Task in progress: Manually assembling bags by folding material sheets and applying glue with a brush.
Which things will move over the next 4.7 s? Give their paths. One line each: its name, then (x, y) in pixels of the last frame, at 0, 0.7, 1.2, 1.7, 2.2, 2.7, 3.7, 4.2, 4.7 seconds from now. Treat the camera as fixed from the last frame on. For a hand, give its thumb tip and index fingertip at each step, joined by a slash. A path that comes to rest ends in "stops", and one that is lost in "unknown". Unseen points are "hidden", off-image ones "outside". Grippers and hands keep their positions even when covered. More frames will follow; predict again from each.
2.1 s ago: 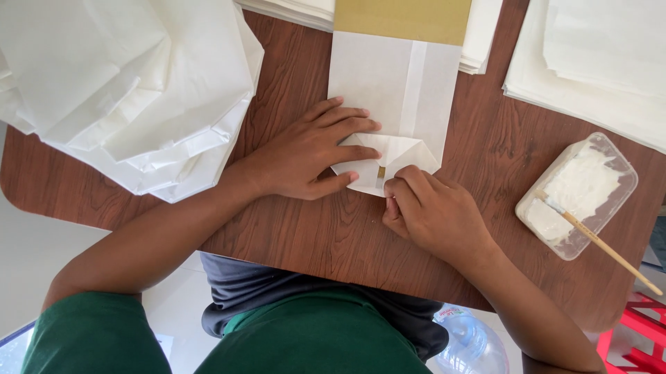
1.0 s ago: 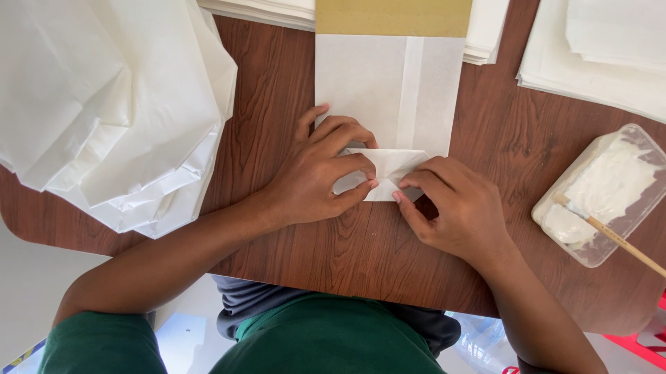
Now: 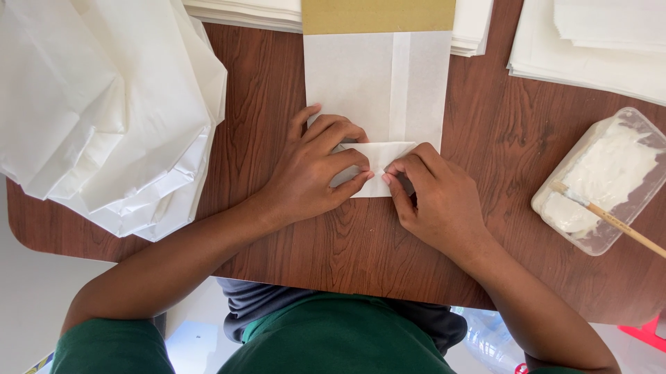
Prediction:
yellow cardboard template: (378, 16) (381, 14) (381, 14) (380, 15) (384, 13) (390, 12) outside (138, 163) (40, 370)
white paper bag: (375, 109) (374, 107) (373, 106) (371, 104) (376, 113) (378, 116) (413, 86) (361, 219) (262, 335)
left hand: (371, 168)/(361, 170) (362, 173)/(369, 169) (354, 186)/(367, 170) (355, 194)/(377, 160) (358, 202)/(379, 176) (367, 204)/(363, 196) (360, 186)/(347, 157) (200, 238)/(192, 228) outside/(119, 317)
right hand: (389, 173)/(394, 173) (388, 170)/(405, 177) (386, 185)/(405, 159) (367, 178)/(398, 142) (403, 175)/(405, 186) (399, 194)/(403, 194) (491, 148)/(505, 110) (456, 206)/(442, 170) (361, 362)/(370, 348)

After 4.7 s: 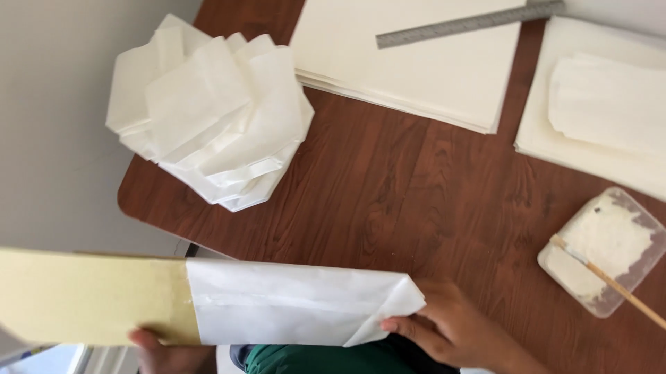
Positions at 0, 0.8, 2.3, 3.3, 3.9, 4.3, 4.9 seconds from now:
yellow cardboard template: (120, 299) (79, 285) (330, 242) (432, 215) stops
white paper bag: (302, 303) (382, 170) (224, 117) stops
white paper sheet: (408, 50) (408, 50) (408, 50) (408, 50) (413, 31) (417, 31) (418, 30)
left hand: (134, 338)/(181, 280) outside/(0, 285) (265, 264)/(281, 246) (404, 93)/(414, 85) (406, 102)/(420, 81) (420, 74)/(423, 80) (421, 84)/(422, 86)
right hand: (384, 326)/(391, 327) (417, 258)/(405, 266) (464, 303)/(448, 273) (509, 283)/(501, 287) stops

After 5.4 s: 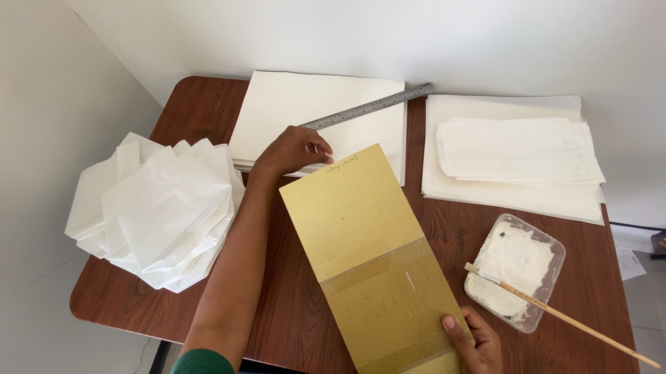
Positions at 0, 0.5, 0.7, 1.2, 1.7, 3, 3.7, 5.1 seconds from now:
yellow cardboard template: (373, 262) (375, 258) (375, 259) (375, 258) (375, 257) (556, 289) (383, 284) (370, 276)
white paper sheet: (323, 118) (322, 117) (321, 118) (321, 116) (342, 98) (322, 282) (293, 274) (293, 261)
left hand: (329, 161)/(329, 159) (328, 159)/(329, 162) (336, 158)/(345, 152) (340, 157)/(342, 145) (343, 78)/(334, 85) (358, 369)/(363, 356) (347, 367)/(352, 367) outside/(360, 321)
right hand: (446, 319)/(445, 327) (448, 318)/(445, 326) (448, 319)/(444, 327) (447, 318)/(444, 321) (447, 318)/(441, 318) outside/(514, 361) (462, 358)/(457, 334) (436, 334)/(435, 328)

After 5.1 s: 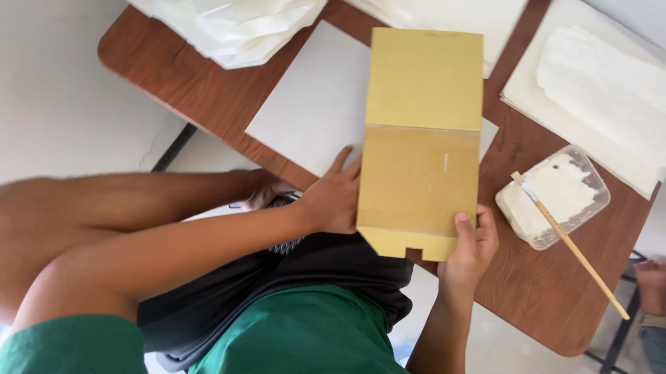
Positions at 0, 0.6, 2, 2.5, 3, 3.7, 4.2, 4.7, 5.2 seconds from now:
yellow cardboard template: (423, 140) (431, 134) (424, 134) (426, 139) (424, 134) (479, 130) (481, 122) (432, 91) (437, 92)
white paper sheet: (338, 109) (341, 106) (341, 116) (341, 116) (341, 116) (366, 126) (356, 148) (343, 132) (352, 119)
left hand: (372, 224)/(391, 180) (368, 218)/(384, 179) (244, 118)/(245, 99) (247, 126)/(249, 125) (259, 134)/(251, 171) (296, 132)/(305, 119) (315, 174)/(316, 145) (322, 149)/(324, 126) (358, 168)/(362, 134)
right hand: (464, 211)/(463, 208) (467, 211)/(466, 210) (468, 202)/(457, 206) (468, 213)/(460, 214) (466, 208)/(456, 210) (505, 216)/(494, 214) (487, 214)/(477, 216) (397, 190)/(421, 167) (390, 201)/(415, 171)

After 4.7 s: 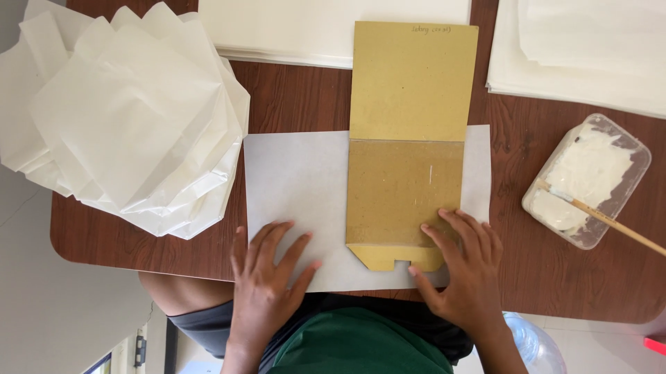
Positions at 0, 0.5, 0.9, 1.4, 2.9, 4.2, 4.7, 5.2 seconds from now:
yellow cardboard template: (407, 148) (412, 151) (412, 134) stops
white paper sheet: (328, 208) (331, 194) stops
left hand: (318, 260)/(308, 236) (363, 263)/(351, 224) (352, 250)/(340, 208) (350, 246)/(339, 206) (348, 245)/(337, 205) stops
right hand: (413, 265)/(428, 229) (410, 276)/(424, 236) (421, 258)/(423, 223) (420, 258)/(418, 234) (416, 263)/(416, 241) stops

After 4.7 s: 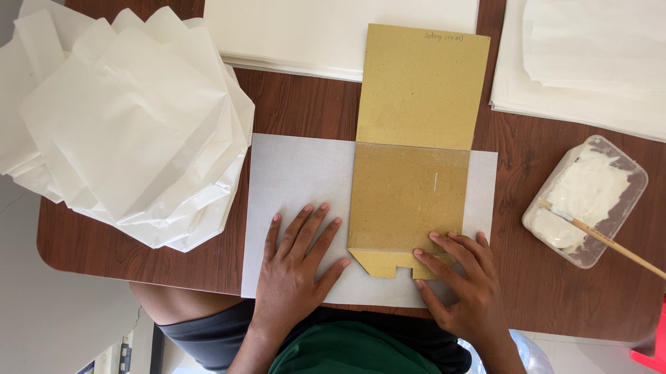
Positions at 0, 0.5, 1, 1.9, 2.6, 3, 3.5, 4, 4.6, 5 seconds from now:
yellow cardboard template: (413, 153) (413, 153) (413, 153) (413, 153) (418, 154) (422, 151) (424, 120) (426, 116) (421, 110) (421, 110)
white paper sheet: (331, 201) (331, 201) (331, 201) (331, 201) (325, 219) (378, 234) (402, 230) (411, 223) stops
left hand: (347, 258)/(338, 220) (347, 258)/(339, 221) (347, 258)/(339, 221) (308, 262)/(297, 246) (299, 293)/(288, 283) (371, 308)/(386, 308) (419, 308)/(427, 309) (425, 318)/(427, 275) (402, 268)/(424, 220) (411, 280)/(434, 220)
right hand: (418, 277)/(419, 255) (420, 278)/(419, 255) (419, 278)/(418, 256) (423, 279)/(422, 255) (425, 280)/(424, 257) (428, 281)/(428, 258) (442, 285)/(448, 251) (451, 290)/(439, 264) (468, 280)/(455, 252) (460, 272)/(450, 249)

